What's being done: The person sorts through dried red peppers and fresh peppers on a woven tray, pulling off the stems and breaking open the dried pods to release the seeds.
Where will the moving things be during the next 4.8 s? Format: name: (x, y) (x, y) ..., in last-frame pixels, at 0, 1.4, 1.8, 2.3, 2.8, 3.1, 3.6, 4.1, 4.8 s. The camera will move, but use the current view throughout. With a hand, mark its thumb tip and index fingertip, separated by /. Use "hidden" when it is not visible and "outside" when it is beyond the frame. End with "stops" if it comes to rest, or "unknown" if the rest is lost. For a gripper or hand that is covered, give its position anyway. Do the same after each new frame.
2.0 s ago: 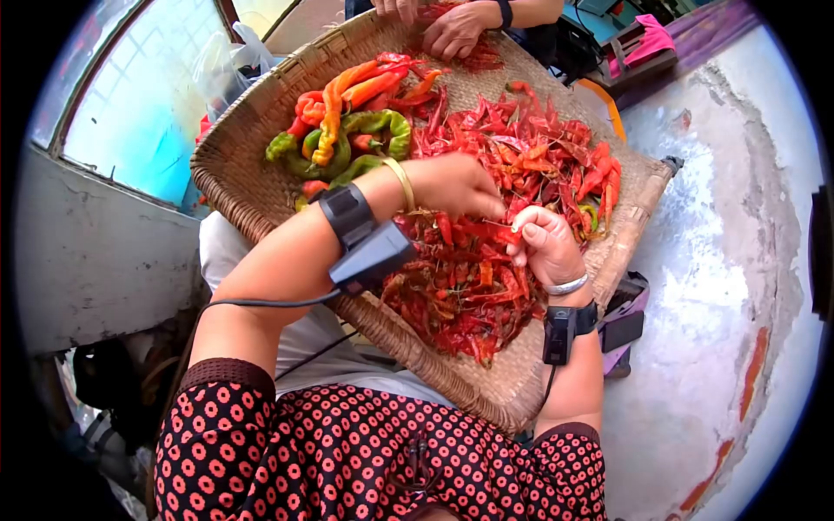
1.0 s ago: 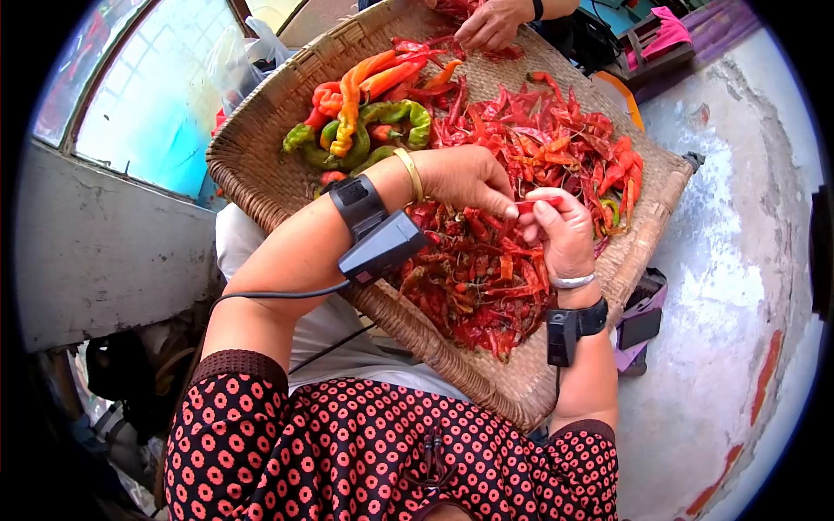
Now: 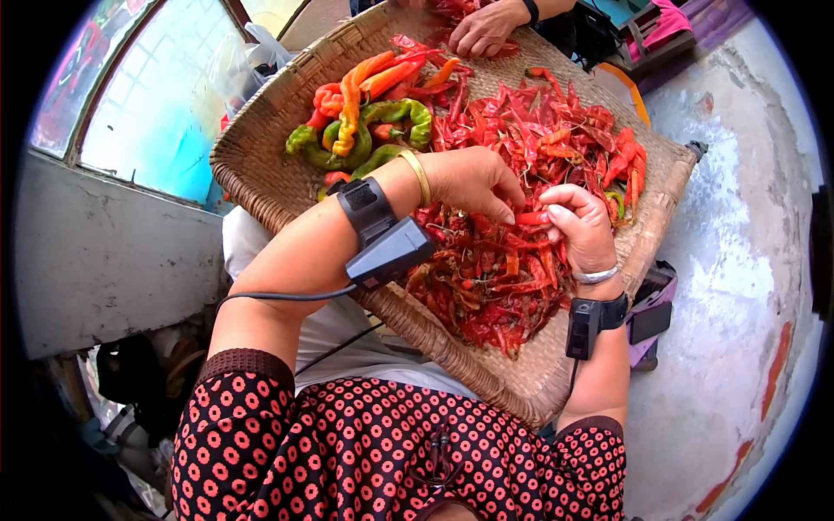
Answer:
left hand: (509, 221)/(520, 206) (504, 155)/(509, 148) (499, 161)/(509, 153) (510, 174)/(503, 175) (523, 192)/(512, 189) (497, 203)/(503, 194) (492, 133)/(489, 123) (492, 159)/(491, 149) (509, 167)/(512, 165)
right hand: (549, 204)/(542, 196) (534, 196)/(533, 187) (500, 207)/(497, 195) (516, 204)/(514, 194) (506, 227)/(509, 222) (504, 225)/(506, 226) (434, 235)/(420, 213) (438, 230)/(428, 218) (519, 193)/(513, 182)

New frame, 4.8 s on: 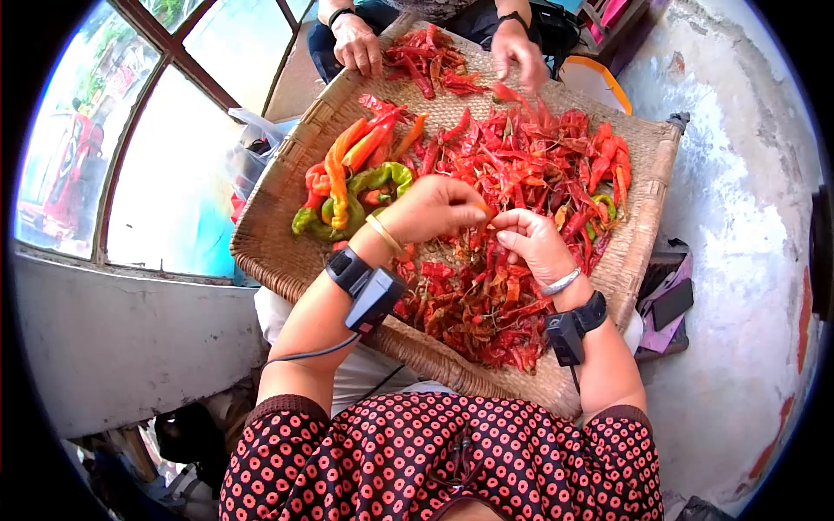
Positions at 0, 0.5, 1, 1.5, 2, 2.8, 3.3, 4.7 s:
left hand: (480, 211)/(485, 207) (507, 248)/(505, 248) (470, 200)/(473, 174) (468, 245)/(471, 231) (512, 243)/(520, 215) (471, 137)/(469, 126) (522, 221)/(517, 227) (491, 174)/(494, 176)
right hand: (498, 229)/(492, 220) (517, 215)/(509, 202) (495, 235)/(490, 214) (503, 232)/(505, 230) (526, 223)/(525, 213) (531, 217)/(528, 216) (569, 192)/(558, 188) (572, 190)/(568, 182)

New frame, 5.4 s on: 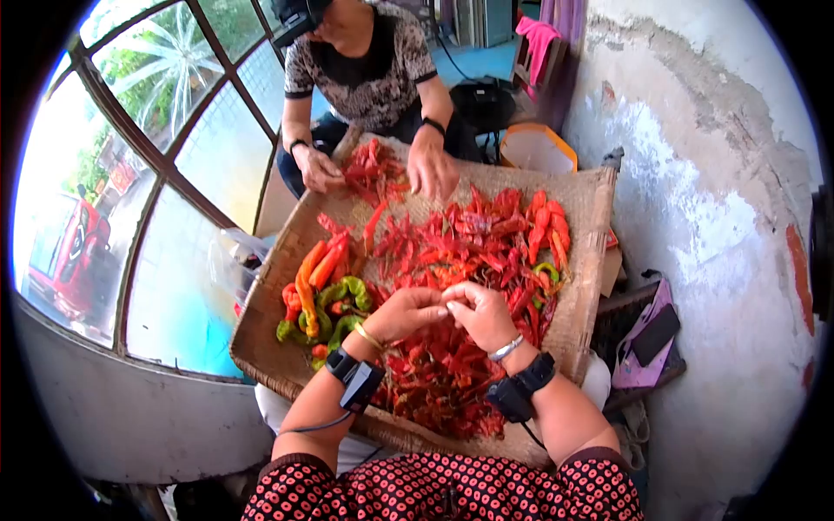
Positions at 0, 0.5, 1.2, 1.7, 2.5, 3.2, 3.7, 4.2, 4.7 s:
yellowish dried pepper: hidden hidden hidden hidden (441, 309) (425, 287) hidden hidden hidden
left hand: (447, 308)/(450, 309) (418, 285)/(413, 265) (439, 311)/(449, 289) (448, 322)/(449, 317) (427, 286)/(430, 280) (433, 292)/(433, 298) (448, 298)/(442, 272) (390, 252)/(393, 233) (449, 319)/(457, 314)
right hand: (450, 302)/(446, 292) (453, 327)/(446, 310) (452, 318)/(446, 312) (454, 305)/(451, 307) (454, 328)/(461, 322) (452, 323)/(458, 317) (450, 321)/(450, 307) (467, 298)/(468, 308) (470, 289)/(455, 292)

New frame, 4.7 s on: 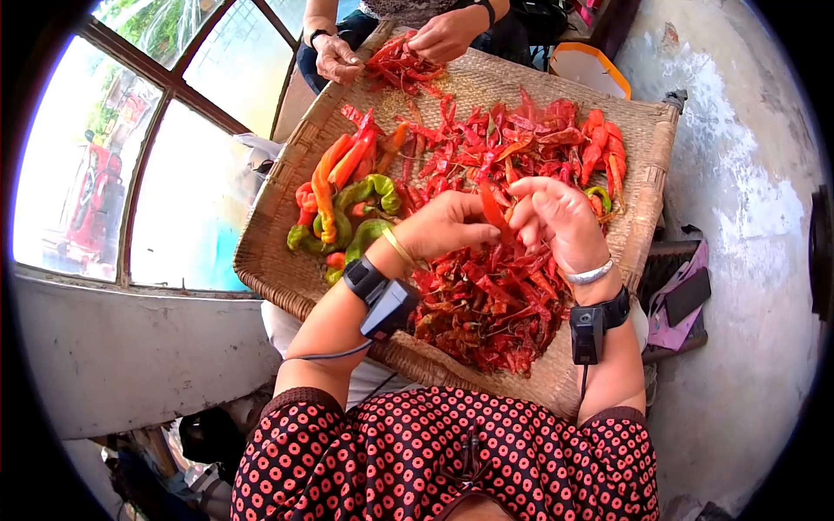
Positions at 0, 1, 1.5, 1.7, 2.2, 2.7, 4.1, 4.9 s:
slender orange dried pepper: hidden (512, 180) (504, 199) (414, 110) (397, 142) (397, 142) (397, 142) hidden
dried red pepper: hidden hidden hidden hidden hidden hidden (497, 210) (486, 225)
left hand: (497, 231)/(506, 226) (411, 129)/(415, 120) (498, 231)/(496, 232) (422, 141)/(418, 127) (418, 205)/(415, 198) (391, 250)/(388, 247) (453, 213)/(454, 206) (442, 177)/(443, 160)
right hand: (532, 196)/(511, 199) (516, 200)/(507, 206) (513, 196)/(497, 206) (488, 222)/(485, 212) (439, 271)/(427, 245) (479, 223)/(480, 220) (488, 219)/(479, 204) (488, 211)/(482, 230)

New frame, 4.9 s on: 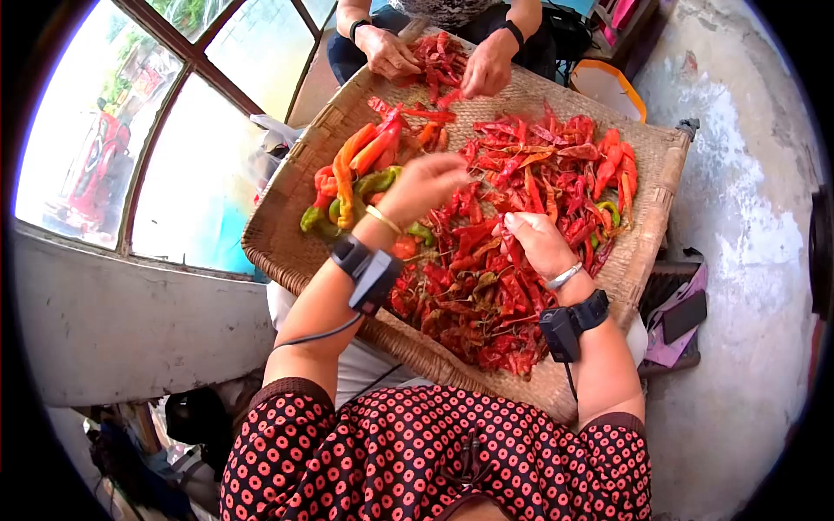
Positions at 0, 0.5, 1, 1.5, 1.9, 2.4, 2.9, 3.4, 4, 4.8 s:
dried red pepper: hidden hidden hidden hidden (510, 207) (527, 213) (545, 207) (525, 199) hidden hidden
left hand: (466, 175)/(467, 159) (438, 153)/(439, 144) (478, 228)/(478, 214) (445, 134)/(445, 125) (501, 218)/(507, 203) (511, 240)/(516, 210) (503, 244)/(495, 247) (487, 191)/(485, 184) (437, 162)/(430, 142) (460, 179)/(458, 177)
right hand: (507, 213)/(498, 231) (490, 225)/(490, 213) (503, 253)/(507, 246) (509, 217)/(503, 220) (511, 205)/(506, 213) (533, 193)/(524, 201) (556, 185)/(547, 187) (520, 200)/(513, 201) (503, 217)/(501, 213) (501, 264)/(502, 257)

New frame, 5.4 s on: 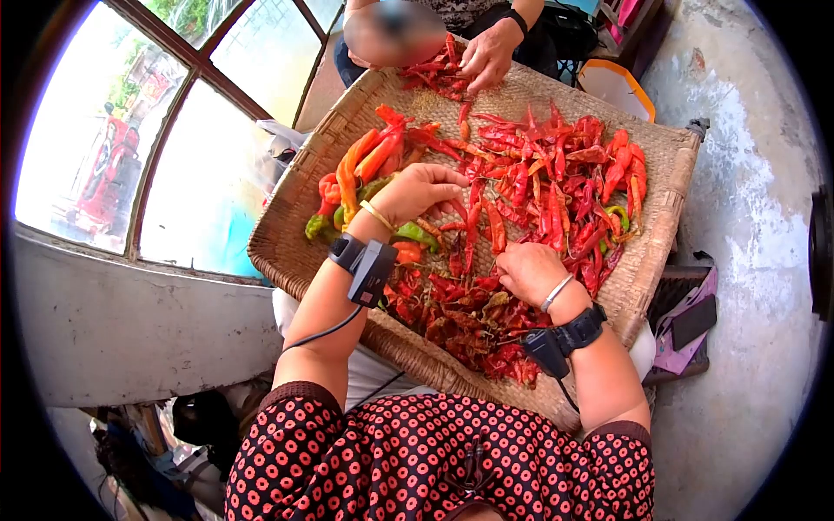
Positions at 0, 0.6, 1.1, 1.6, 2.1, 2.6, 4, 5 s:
dried red pepper: hidden (500, 217) (431, 129) hidden hidden hidden hidden hidden
orange-red dried pepper: (495, 227) (495, 227) (495, 227) (495, 227) (443, 130) hidden hidden hidden
left hand: (455, 179)/(462, 177) (493, 234)/(501, 231) (457, 163)/(454, 160) (471, 220)/(464, 215) (434, 136)/(435, 136) (475, 242)/(464, 236) (475, 226)/(468, 212) (467, 270)/(465, 265)
right hand: (504, 273)/(508, 268) (511, 225)/(508, 226) (512, 219)/(505, 217) (499, 251)/(499, 237) (503, 255)/(506, 251) (509, 236)/(512, 238) (501, 244)/(509, 245) (499, 244)/(511, 247)

